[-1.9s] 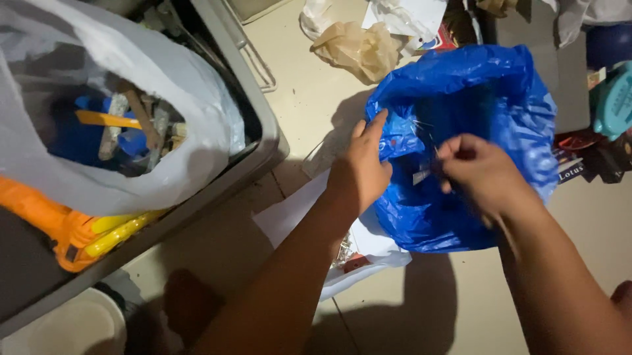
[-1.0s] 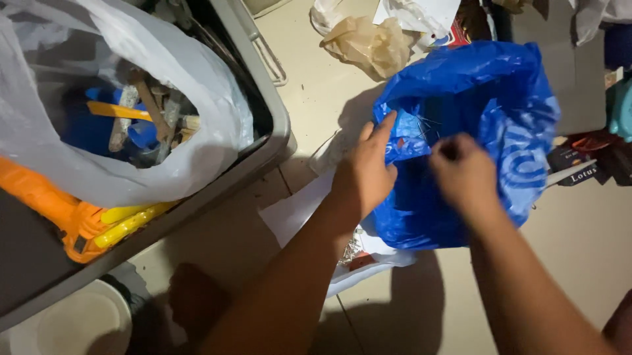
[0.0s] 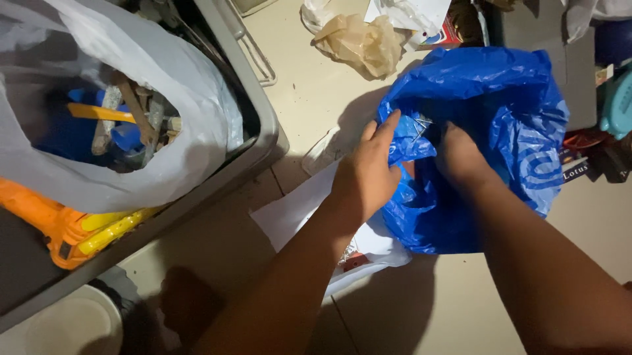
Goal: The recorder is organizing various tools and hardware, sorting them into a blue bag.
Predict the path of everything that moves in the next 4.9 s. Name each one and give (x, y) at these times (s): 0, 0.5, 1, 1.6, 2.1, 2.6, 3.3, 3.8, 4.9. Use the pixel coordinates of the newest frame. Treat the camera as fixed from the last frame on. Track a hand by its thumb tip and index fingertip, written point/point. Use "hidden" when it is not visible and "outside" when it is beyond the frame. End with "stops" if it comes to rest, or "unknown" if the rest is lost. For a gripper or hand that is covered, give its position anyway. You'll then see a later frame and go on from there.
right hand: (430, 140)/(439, 132) (429, 133)/(433, 130) (441, 132)/(443, 139) (433, 111)/(432, 116) (421, 131)/(426, 118) (433, 113)/(435, 101) (436, 119)/(444, 120) (455, 124)/(451, 126) (426, 133)/(420, 124)

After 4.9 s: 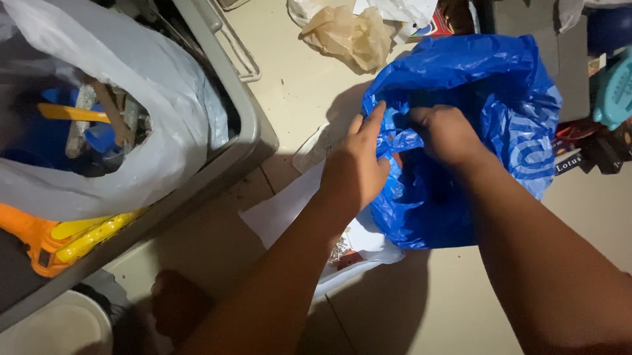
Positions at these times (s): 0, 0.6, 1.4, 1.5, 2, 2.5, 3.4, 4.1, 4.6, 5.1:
blue plastic bag: (460, 140) (479, 144) (494, 183) (498, 187) (532, 82) (427, 90) stops
white paper sheet with orange print: (321, 231) (321, 231) (321, 231) (321, 231) (321, 231) (321, 231) (350, 233) (395, 238) (385, 231) (389, 217)
bunch of silver nails and metal bits: (338, 248) (338, 248) (338, 248) (338, 248) (338, 248) (338, 248) (350, 237) (385, 236) (384, 237) (392, 219)
handful of dark nails and washers: hidden (493, 140) (329, 237) (329, 237) (329, 237) (329, 237) (347, 227) (381, 226) (382, 228) (384, 217)
left hand: (383, 159)/(380, 100) (407, 166)/(397, 101) (431, 205)/(432, 128) (434, 208)/(432, 130) (473, 102)/outside (329, 138)/(320, 106) (305, 214)/(308, 197) (329, 253)/(330, 221) (350, 285)/(355, 263) (365, 234)/(354, 234)
right hand: (419, 126)/(413, 117) (499, 110)/(480, 109) (484, 228)/(477, 208) (497, 237)/(481, 218) (585, 148)/(589, 121) (400, 208)/(390, 207) (389, 286)/(371, 249) (436, 301)/(427, 288) (436, 292)/(434, 277) (448, 240)/(454, 246)

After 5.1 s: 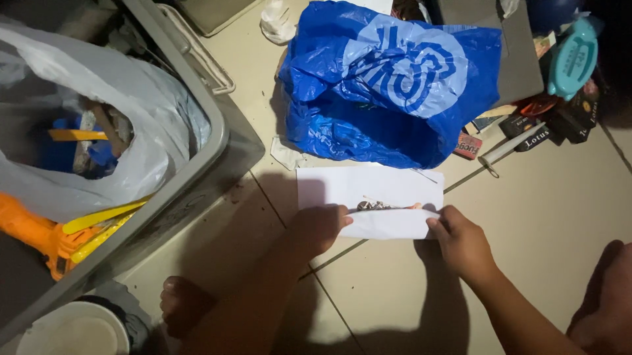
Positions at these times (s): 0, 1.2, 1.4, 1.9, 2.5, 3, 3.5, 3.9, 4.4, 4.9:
white paper sheet with orange print: (369, 203) (366, 194) (368, 195) (366, 193) (369, 207) (368, 207) (368, 203) (369, 202) (366, 201) (350, 199)
left hand: (352, 223)/(342, 224) (362, 222)/(377, 202) (379, 234)/(391, 209) (374, 230)/(392, 213) (375, 233)/(383, 225) (375, 227)/(378, 209) (370, 219)/(378, 194) (372, 221)/(396, 203) (374, 215)/(398, 199) (367, 216)/(382, 199)
right hand: (430, 220)/(437, 225) (417, 230)/(416, 210) (411, 216)/(414, 198) (398, 191)/(406, 163) (388, 231)/(386, 211) (385, 235)/(387, 211) (385, 232)/(388, 200) (413, 219)/(434, 204) (410, 219)/(421, 209) (403, 201)/(409, 203)

